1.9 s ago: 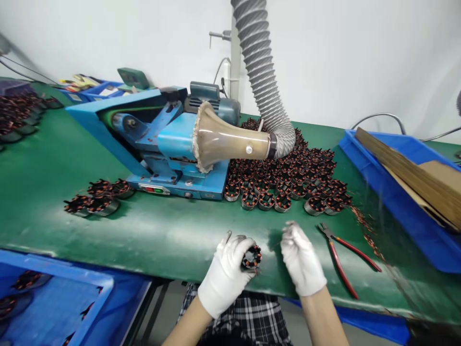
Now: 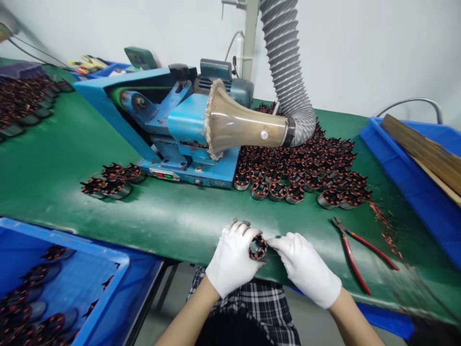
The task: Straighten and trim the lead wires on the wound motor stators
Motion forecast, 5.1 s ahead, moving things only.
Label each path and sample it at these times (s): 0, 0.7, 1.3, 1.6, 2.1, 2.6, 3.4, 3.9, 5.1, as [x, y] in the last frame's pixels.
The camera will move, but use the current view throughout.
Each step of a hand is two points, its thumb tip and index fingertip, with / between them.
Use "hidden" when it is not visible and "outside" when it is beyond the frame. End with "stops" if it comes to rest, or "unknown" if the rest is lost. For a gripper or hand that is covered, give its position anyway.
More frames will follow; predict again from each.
copper-wound motor stator: [256, 247] [265, 246] [263, 243] [265, 244] [264, 244] [254, 246] [269, 261] [266, 269] [259, 254]
left hand: [265, 258]/[262, 236] [266, 254]/[275, 233] [268, 252]/[271, 254] [268, 252]/[273, 252] [266, 253]/[272, 251] [256, 259]/[259, 230] [261, 267]/[272, 238] [262, 268]/[273, 242] [269, 264]/[277, 247]
right hand: [282, 247]/[267, 243] [274, 252]/[263, 241] [301, 232]/[296, 241] [281, 248]/[278, 252] [276, 253]/[268, 251] [286, 251]/[267, 244] [288, 256]/[291, 274] [286, 261]/[290, 270] [342, 240]/[362, 228]

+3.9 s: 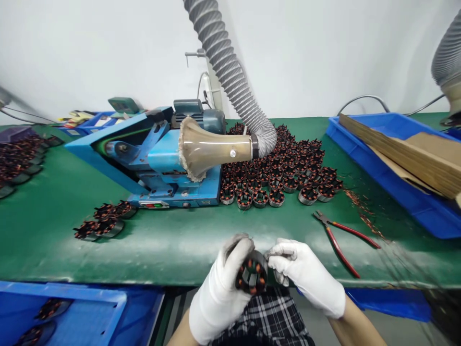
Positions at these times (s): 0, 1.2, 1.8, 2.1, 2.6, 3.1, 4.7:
copper-wound motor stator: [251, 273] [250, 261] [258, 258] [258, 259] [252, 258] [212, 234] hidden
red-handled cutting pliers: [333, 230] [333, 231] [299, 277] [281, 283] [277, 279] [340, 215] [310, 221]
left hand: [250, 273]/[254, 246] [259, 270]/[264, 251] [262, 257]/[263, 261] [260, 258]/[263, 261] [253, 255]/[257, 258] [213, 247]/[214, 238] [206, 259]/[206, 242]
right hand: [266, 261]/[272, 268] [326, 232]/[341, 217] [294, 284]/[292, 286] [278, 295]/[272, 289] [274, 291]/[266, 289] [342, 214]/[337, 211] [252, 244]/[249, 235]

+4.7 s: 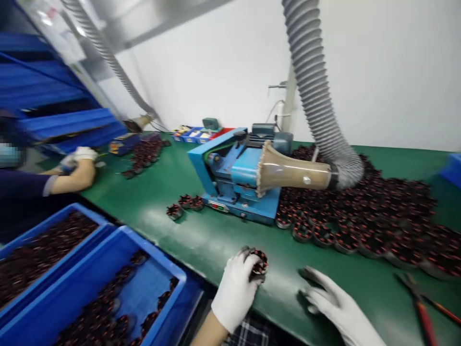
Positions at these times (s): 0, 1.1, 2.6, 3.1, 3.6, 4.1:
copper-wound motor stator: [257, 263] [297, 295] [296, 287] [297, 286] [305, 288] [305, 287]
left hand: [254, 275]/[258, 257] [294, 297]/[299, 277] [302, 304]/[297, 262] [314, 323]/[303, 259] [307, 298]/[315, 283] [311, 296]/[314, 294]

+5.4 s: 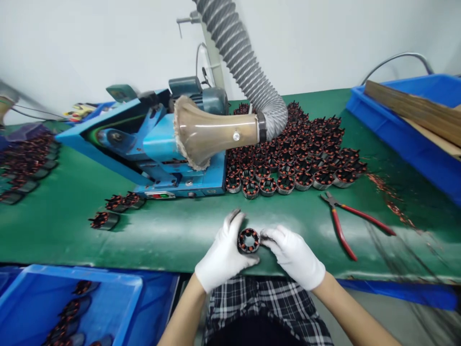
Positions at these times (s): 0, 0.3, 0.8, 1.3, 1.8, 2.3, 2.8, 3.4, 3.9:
copper-wound motor stator: [249, 241] [253, 246] [259, 259] [258, 249] [256, 253] [251, 249] [262, 242] [273, 252] [273, 250]
red-handled cutting pliers: [339, 211] [339, 211] [339, 211] [339, 211] [339, 211] [339, 211] [334, 219] [301, 279] [301, 281]
left hand: [255, 255]/[249, 220] [259, 260]/[255, 228] [262, 270]/[273, 254] [265, 270]/[273, 254] [260, 265]/[269, 251] [255, 263]/[256, 237] [269, 244]/[271, 245] [278, 251]/[279, 254] [277, 252]/[279, 254]
right hand: [267, 238]/[261, 235] [283, 239]/[265, 242] [279, 243]/[280, 257] [281, 246]/[289, 265] [273, 244]/[278, 259] [298, 238]/[289, 246] [313, 217]/[338, 210] [299, 292]/[294, 291] [291, 282]/[289, 288]

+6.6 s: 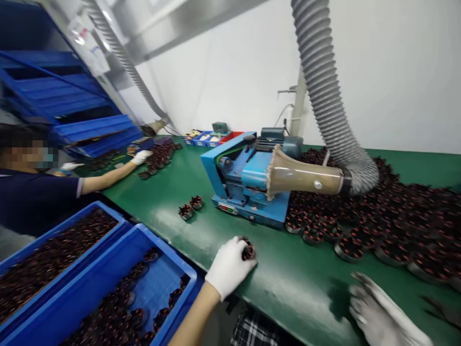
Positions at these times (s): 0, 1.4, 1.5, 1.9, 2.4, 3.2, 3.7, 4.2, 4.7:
copper-wound motor stator: [247, 251] [314, 290] [314, 290] [313, 289] [316, 298] outside outside outside [318, 335]
left hand: [250, 255]/[249, 248] [318, 306]/[320, 270] [319, 308]/[322, 272] [318, 310]/[313, 263] [318, 311]/[324, 291] outside outside outside outside/[324, 337]
right hand: [359, 287]/[347, 272] [333, 314]/[323, 310] [342, 314]/[333, 312] [349, 300]/[343, 289] [343, 325]/[334, 326] outside outside outside outside

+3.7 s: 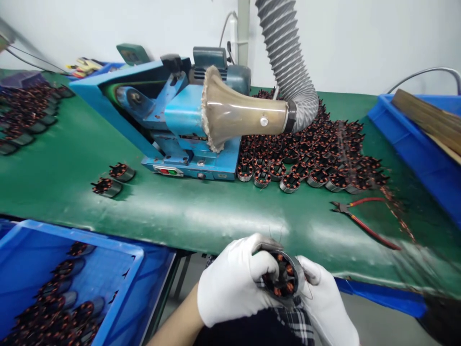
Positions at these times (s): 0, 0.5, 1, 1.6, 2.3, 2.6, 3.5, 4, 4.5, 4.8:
copper-wound motor stator: [282, 276] [286, 287] [261, 266] [265, 272] [265, 275] [267, 276] [293, 282] [293, 279] [272, 258] [257, 239]
left hand: [289, 298]/[279, 277] [287, 305]/[283, 280] [288, 302]/[268, 261] [283, 299]/[270, 262] [288, 301]/[274, 263] [297, 308]/[274, 266] unknown
right hand: [285, 268]/[293, 287] [287, 276]/[291, 287] [288, 300]/[289, 285] [288, 288]/[279, 289] [295, 296]/[286, 276] [300, 307]/[294, 292] [292, 280]/[297, 286] [289, 273]/[293, 282] [299, 259]/[301, 264] [278, 245]/[274, 247]

